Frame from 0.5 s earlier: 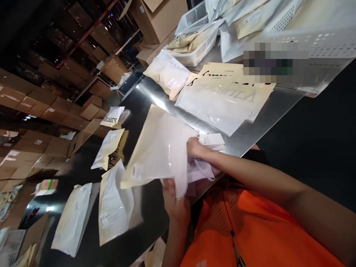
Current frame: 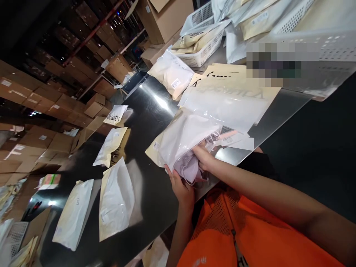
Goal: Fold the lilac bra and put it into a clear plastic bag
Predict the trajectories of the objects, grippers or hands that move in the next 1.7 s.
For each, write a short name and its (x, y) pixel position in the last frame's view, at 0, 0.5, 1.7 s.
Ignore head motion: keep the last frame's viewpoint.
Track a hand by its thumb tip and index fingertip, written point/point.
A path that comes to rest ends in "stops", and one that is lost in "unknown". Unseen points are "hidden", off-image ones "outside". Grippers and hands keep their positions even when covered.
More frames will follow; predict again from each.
lilac bra with tags: (189, 162) (188, 153) (173, 150)
clear plastic bag with cream backing: (179, 138) (178, 141) (164, 150)
left hand: (180, 176)/(171, 166) (178, 184)/(171, 171) (174, 178)/(172, 170)
right hand: (185, 142)/(189, 138) (176, 166)/(176, 159) (191, 152)/(185, 139)

